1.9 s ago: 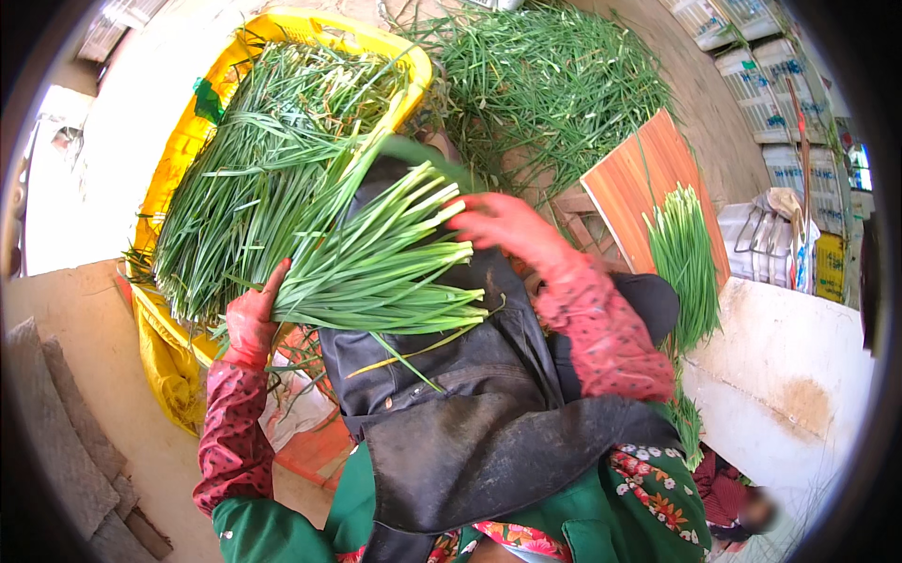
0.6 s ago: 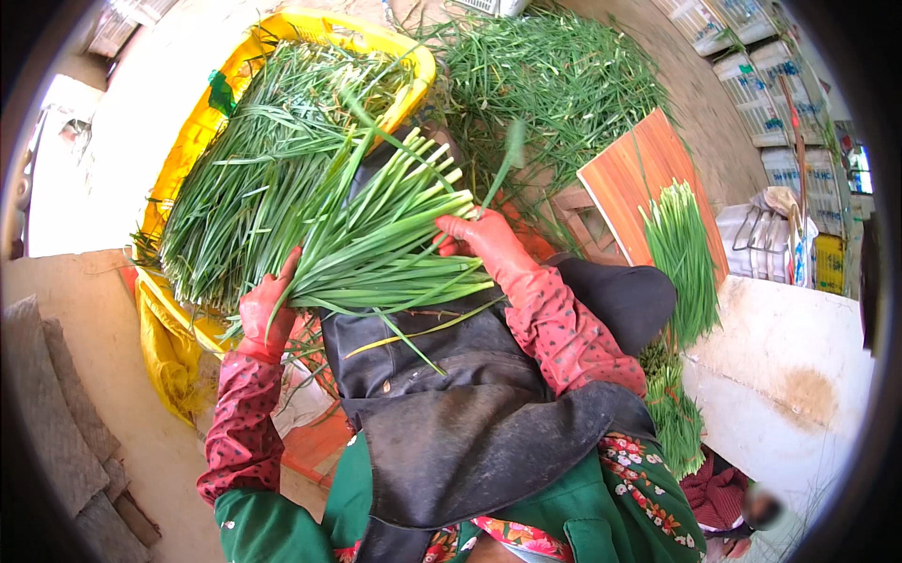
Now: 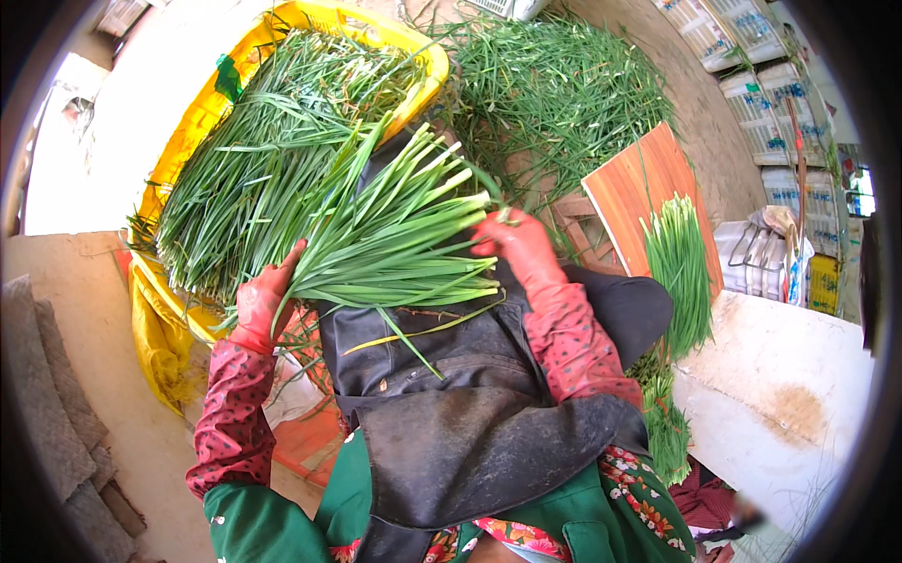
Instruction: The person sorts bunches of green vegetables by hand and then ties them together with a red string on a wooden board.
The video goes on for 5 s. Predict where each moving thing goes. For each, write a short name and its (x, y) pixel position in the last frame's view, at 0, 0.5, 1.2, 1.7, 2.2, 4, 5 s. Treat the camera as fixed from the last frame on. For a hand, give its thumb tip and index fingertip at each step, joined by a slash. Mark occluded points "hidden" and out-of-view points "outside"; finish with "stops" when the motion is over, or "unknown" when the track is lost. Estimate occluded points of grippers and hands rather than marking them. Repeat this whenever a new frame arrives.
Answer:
bunch of green chives: (383, 239) (381, 236) (376, 239) (378, 241) (381, 240) (357, 221) (427, 314)
left hand: (289, 285)/(301, 241) (288, 283)/(300, 241) (298, 282)/(304, 242) (292, 288)/(299, 247) (284, 288)/(296, 247) (245, 241)/(281, 194) (317, 384)/(323, 318)
right hand: (492, 223)/(488, 220) (468, 205)/(473, 201) (456, 225)/(468, 222) (524, 246)/(526, 252) (470, 253)/(465, 257) (522, 205)/(511, 210) (482, 221)/(440, 214)

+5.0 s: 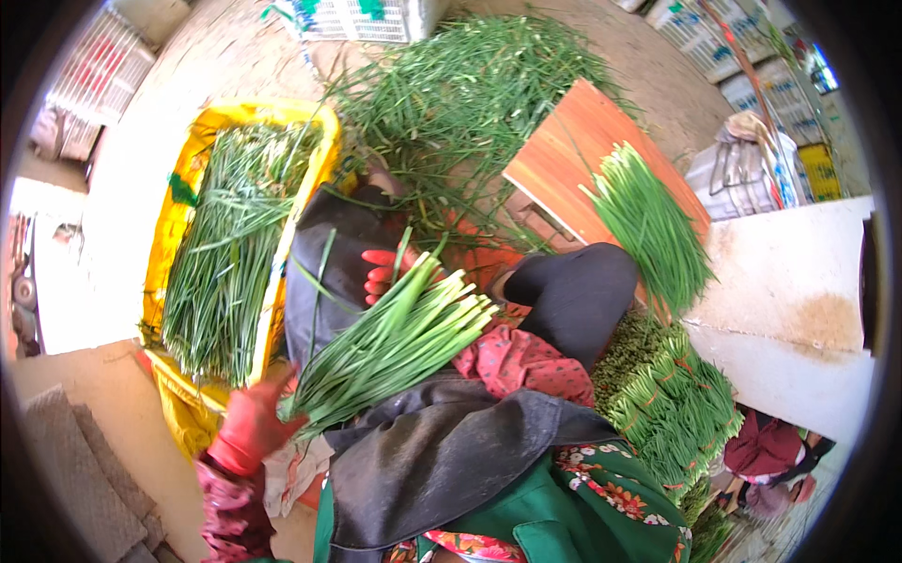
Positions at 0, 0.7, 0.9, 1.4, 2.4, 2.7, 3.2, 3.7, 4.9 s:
bunch of green chives: (383, 345) (411, 360) (395, 356) (384, 358) (385, 357) (388, 365) (396, 357) (385, 358) (384, 356)
left hand: (303, 423)/(294, 367) (400, 375)/(418, 346) (386, 369)/(393, 341) (382, 359)/(376, 333) (364, 349)/(380, 341) (376, 350)/(390, 340) (379, 352)/(391, 346) (359, 346)/(374, 340) (373, 347)/(380, 328)
right hand: (408, 248)/(371, 254) (432, 224)/(395, 242) (509, 145)/(485, 150) (381, 304)/(393, 307) (373, 267)/(362, 233) (370, 320)/(366, 313) (422, 224)/(427, 224) (397, 278)/(403, 276) (393, 282)/(391, 285)

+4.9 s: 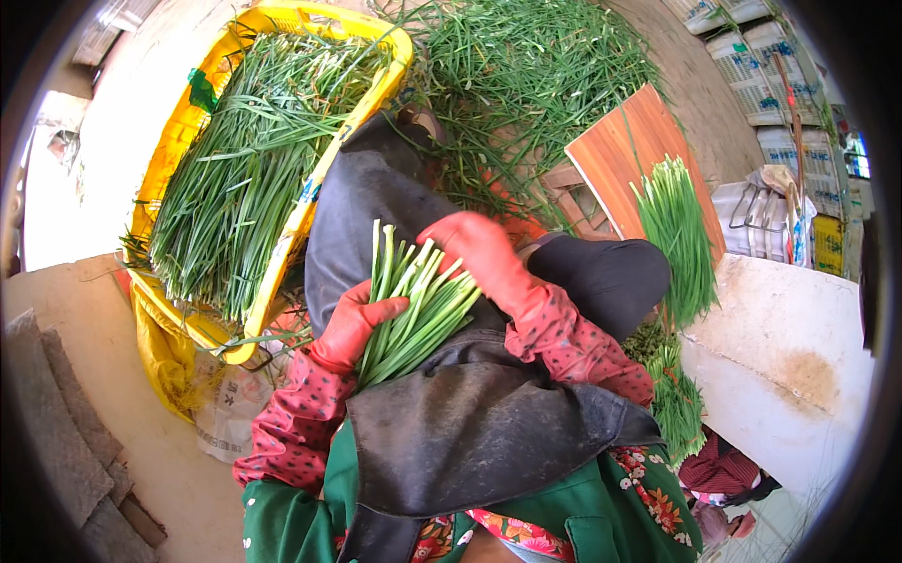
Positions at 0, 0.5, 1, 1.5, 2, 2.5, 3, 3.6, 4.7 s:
left hand: (403, 301)/(410, 280) (395, 281)/(404, 265) (400, 285)/(407, 268) (403, 281)/(411, 262) (416, 294)/(429, 264) (408, 290)/(420, 264) (385, 286)/(400, 260) stops
right hand: (437, 233)/(430, 235) (500, 232)/(468, 223) (444, 238)/(440, 206) (449, 217)/(441, 192) (512, 180)/(476, 164) (519, 222)/(497, 210) (555, 172)/(545, 152) (547, 197)/(537, 197) (514, 229)/(524, 198)

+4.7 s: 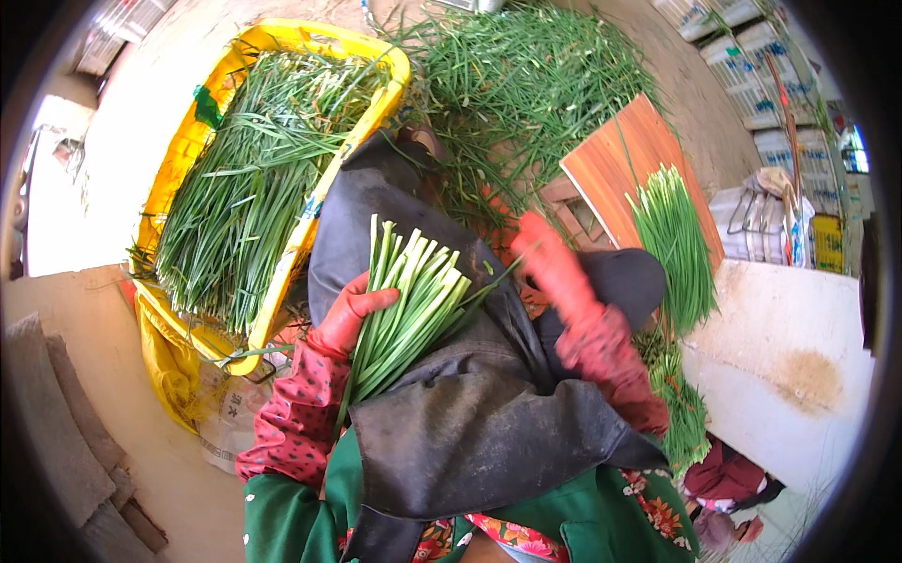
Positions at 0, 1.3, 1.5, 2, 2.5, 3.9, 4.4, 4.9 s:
bunch of green chives: (403, 312) (407, 326) (412, 325) (440, 289) (540, 148) (461, 190) (459, 198) (432, 224)
left hand: (394, 294)/(406, 271) (424, 270)/(433, 282) (426, 272)/(438, 281) (449, 282)/(461, 275) (497, 156)/(516, 100) (473, 277)/(484, 269) (468, 274)/(482, 260) (412, 326)/(423, 308)
right hand: (514, 243)/(525, 213) (413, 257)/(415, 244) (417, 255)/(427, 245) (462, 184)/(477, 180) (548, 56)/(568, 57) (485, 262)/(492, 269) (462, 360)/(472, 351) (448, 235)/(438, 215)

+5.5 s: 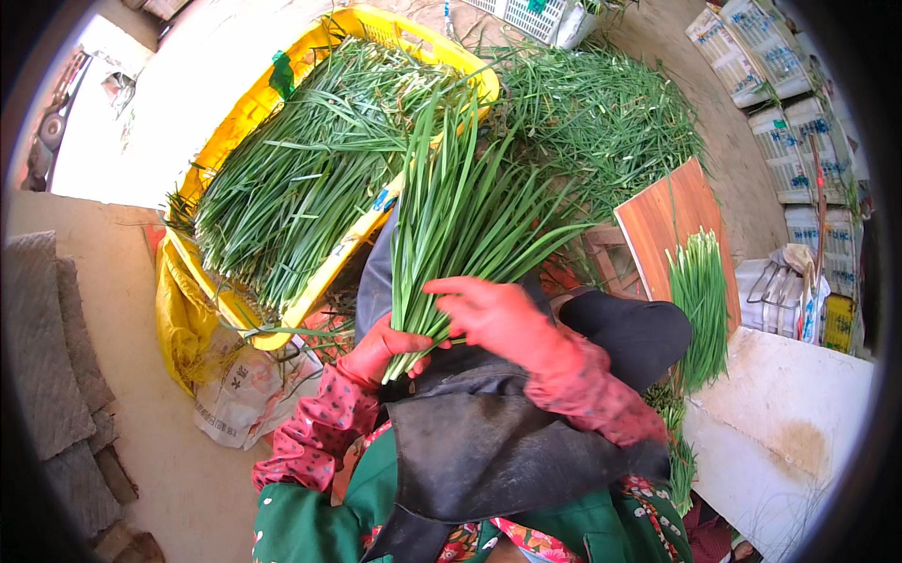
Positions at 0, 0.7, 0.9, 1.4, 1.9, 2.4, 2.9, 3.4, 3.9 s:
bunch of green chives: (448, 246) (436, 247) (438, 242) (437, 239) (443, 240) (456, 243) (408, 265) (498, 232) (541, 405)
left hand: (430, 342)/(439, 323) (425, 335)/(442, 320) (430, 334)/(444, 318) (436, 337)/(446, 321) (437, 340)/(447, 313) (444, 329)/(458, 307) (368, 364)/(389, 340) (430, 331)/(449, 309) (515, 384)/(519, 380)
right hand: (444, 305)/(434, 296) (435, 298)/(426, 287) (444, 273)/(440, 258) (427, 263)/(439, 273) (436, 293)/(440, 297) (406, 407)/(405, 409) (425, 341)/(409, 297) (366, 340)/(365, 307) (527, 426)/(522, 388)

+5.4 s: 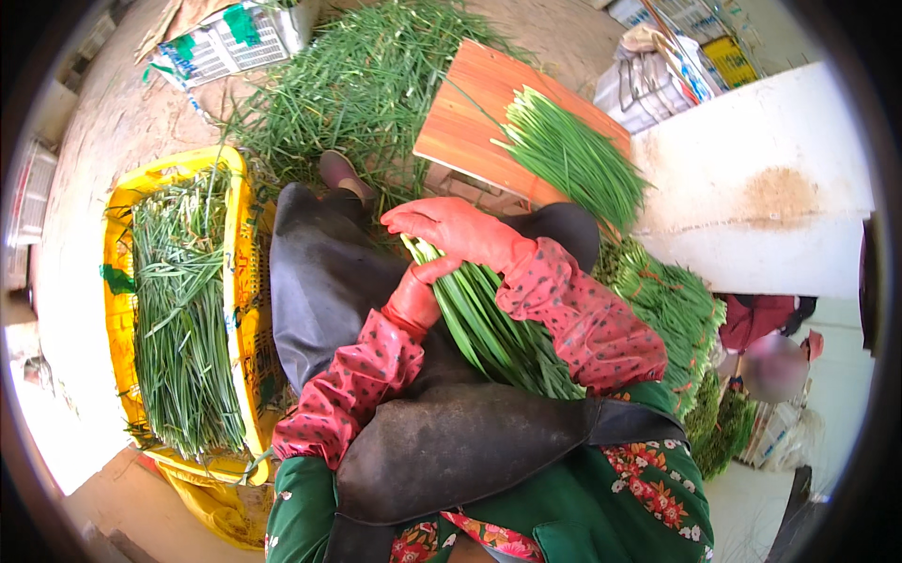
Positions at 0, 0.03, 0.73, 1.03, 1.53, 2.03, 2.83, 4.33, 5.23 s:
bunch of green chives: (486, 321) (488, 321) (527, 239) (621, 166) (580, 142) (575, 157) (579, 158) (590, 160) (574, 145)
red string: hidden hidden hidden (529, 197) (529, 197) (529, 197) (536, 170) (547, 146) (561, 148)
left hand: (445, 258)/(464, 248) (445, 257)/(465, 249) (510, 173)/(528, 173) (536, 198)/(539, 150) (535, 180)/(561, 176) (536, 145)/(574, 126) (527, 153)/(559, 119) (544, 129)/(540, 125) (510, 129)/(519, 121)
right hand: (402, 234)/(389, 218) (403, 236)/(390, 214) (511, 267)/(534, 225) (629, 197)/(642, 170) (586, 134)/(586, 116) (572, 157)/(560, 129) (534, 178)/(538, 177) (558, 132)/(562, 131) (564, 133)/(564, 136)

